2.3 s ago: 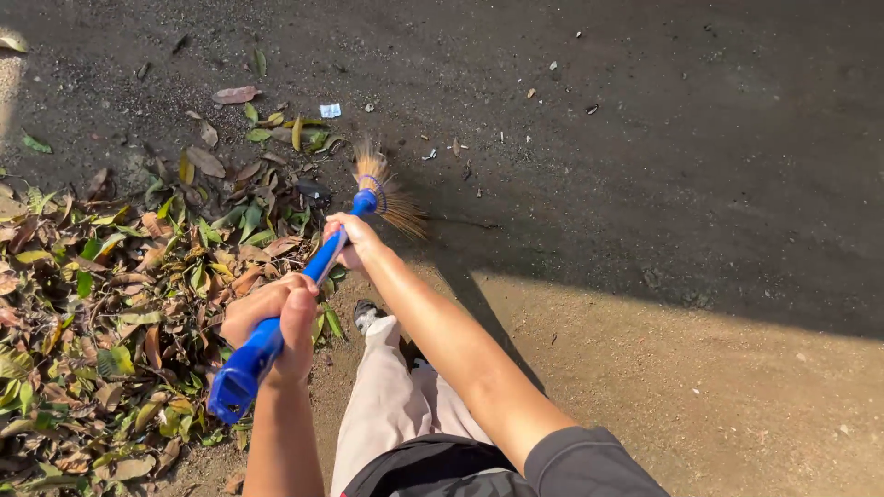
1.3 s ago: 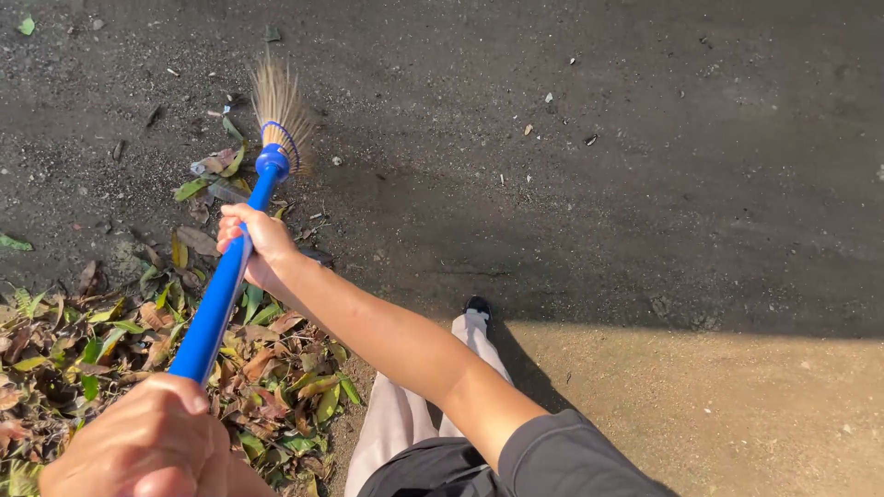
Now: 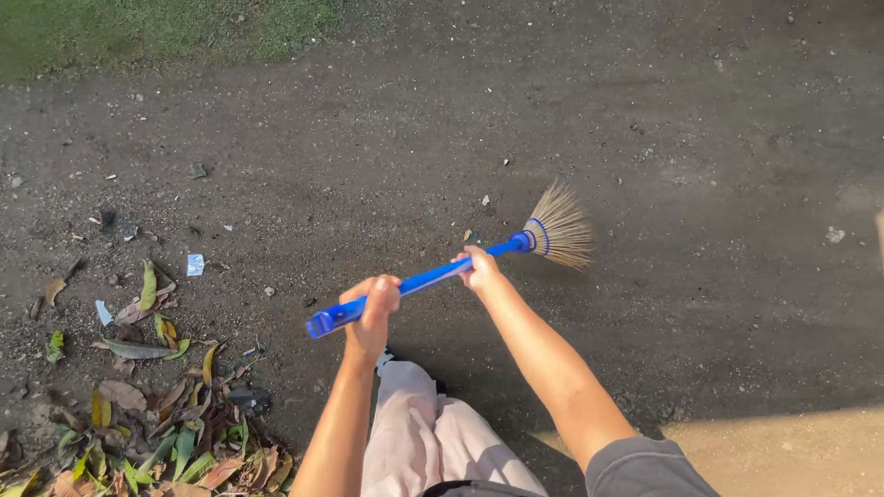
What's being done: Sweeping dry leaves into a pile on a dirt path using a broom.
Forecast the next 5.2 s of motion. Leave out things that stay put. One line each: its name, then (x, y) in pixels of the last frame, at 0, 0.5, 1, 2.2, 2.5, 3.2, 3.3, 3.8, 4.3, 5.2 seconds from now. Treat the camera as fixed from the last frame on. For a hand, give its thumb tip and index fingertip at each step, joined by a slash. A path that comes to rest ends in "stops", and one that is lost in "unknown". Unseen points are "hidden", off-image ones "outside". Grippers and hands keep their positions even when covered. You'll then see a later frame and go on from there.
blue-handled straw broom: (459, 266) (245, 228) (392, 194) (47, 220) outside outside outside outside outside outside
left hand: (383, 285)/(385, 312) (137, 273)/(165, 328) (303, 180)/(317, 210) outside outside outside outside outside outside outside
right hand: (468, 248)/(470, 251) (219, 234)/(232, 242) (400, 191)/(406, 196) (93, 246)/(105, 241) (13, 196)/(33, 197) outside outside outside outside outside

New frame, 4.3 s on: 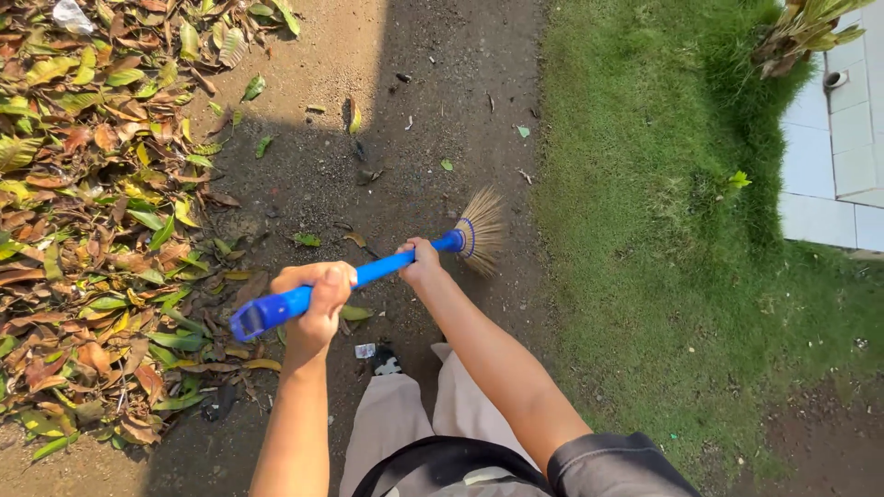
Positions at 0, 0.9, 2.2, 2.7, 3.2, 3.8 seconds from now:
blue-handled straw broom: (398, 261) (408, 188) (371, 421) (372, 188) (310, 178) (204, 241)
pile of dry leaves: (97, 228) (97, 228) (97, 228) (153, 215) (93, 229) outside
left hand: (334, 280)/(326, 312) (439, 179)/(432, 209) (391, 342)/(353, 361) (371, 129)/(389, 154) (323, 106)/(335, 124) (230, 177)/(255, 193)
right hand: (408, 237)/(414, 242) (380, 178)/(395, 181) (351, 297)/(367, 294) (435, 87)/(471, 88) (476, 34)/(468, 15) (184, 196)/(249, 201)

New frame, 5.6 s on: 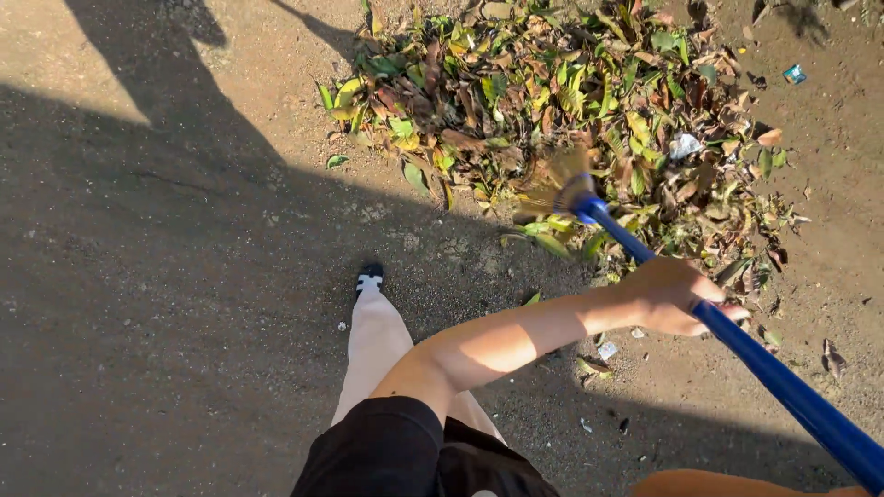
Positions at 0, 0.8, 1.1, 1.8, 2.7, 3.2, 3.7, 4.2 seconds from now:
blue-handled straw broom: (663, 273) (520, 126) (568, 140) (584, 165) (841, 400) (664, 319) outside (810, 491)
pile of dry leaves: (566, 131) (529, 4) outside (714, 68) outside (841, 217) outside outside
left hand: (735, 315)/(682, 320) (565, 183)/(552, 196) (627, 206)/(598, 221) (593, 201)/(569, 206) (870, 440)/(820, 422) (652, 335)/(625, 333) outside (783, 485)/(745, 478)

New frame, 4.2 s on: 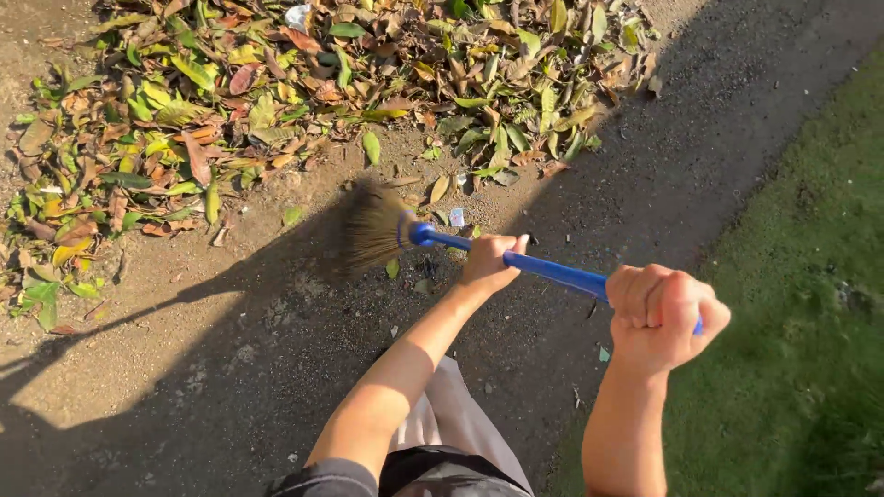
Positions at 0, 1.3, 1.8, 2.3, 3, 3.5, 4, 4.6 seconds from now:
blue-handled straw broom: (497, 254) (730, 300) (679, 346) (618, 400) (731, 433) (670, 494) (796, 493) outside
pile of dry leaves: (318, 97) (565, 209) (534, 128) stops
left hand: (527, 234)/(511, 258) (752, 287)/(720, 300) (696, 319)/(672, 337) (671, 405)/(650, 416) (778, 420)/(747, 432) (657, 445)/(652, 451) (819, 475)/(800, 475) outside/(876, 447)
right hand: (697, 287)/(673, 327) outside outside outside outside outside outside outside

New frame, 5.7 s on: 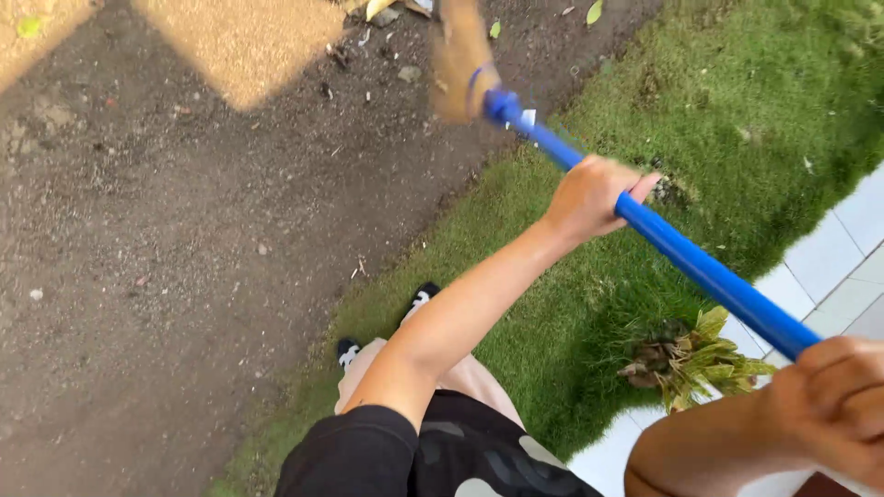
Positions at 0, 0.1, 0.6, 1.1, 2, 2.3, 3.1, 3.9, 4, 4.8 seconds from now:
blue-handled straw broom: (601, 188) (583, 208) (561, 141) (429, 22) outside outside outside outside outside outside
left hand: (654, 185)/(620, 205) (635, 203)/(602, 228) (605, 142)/(575, 163) (470, 28)/(454, 51) outside/(650, 29) outside outside outside outside outside
right hand: outside/(839, 417) outside/(867, 383) (795, 329)/(718, 322) outside/(582, 14) outside outside outside outside outside outside

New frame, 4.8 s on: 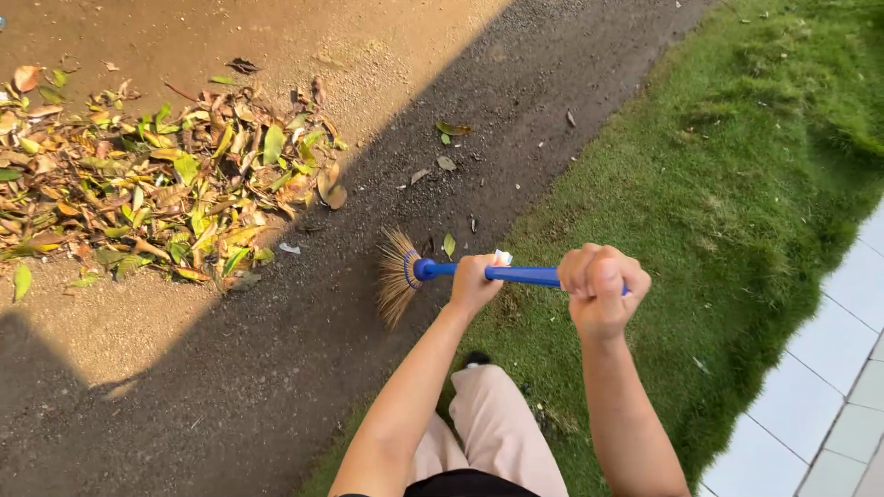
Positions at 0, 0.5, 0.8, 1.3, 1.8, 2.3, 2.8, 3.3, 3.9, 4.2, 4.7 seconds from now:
blue-handled straw broom: (477, 272) (569, 214) (631, 190) (656, 177) (509, 193) (349, 159) (305, 179) (296, 41) (161, 183) (216, 92) (246, 33)
pile of dry leaves: (152, 182) (152, 182) (152, 182) (152, 182) (152, 182) (42, 159) (101, 130) (28, 89) outside outside outside
left hand: (503, 266)/(492, 276) (584, 200)/(573, 223) (654, 179)/(636, 206) (660, 179)/(645, 202) (532, 176)/(524, 204) (403, 135)/(402, 167) (334, 165)/(340, 185) (357, 26)/(361, 56) (213, 183)/(219, 200) (284, 87)/(283, 114) (322, 33)/(320, 66)
right hand: (608, 266)/(599, 295) (702, 208)/(694, 244) outside (867, 170)/(835, 209) (745, 116)/(712, 147) (466, 154)/(473, 172) (336, 113)/(359, 136) (328, 28)/(372, 23) (146, 107)/(182, 139) (203, 17)/(236, 56) (249, 20)/(287, 33)

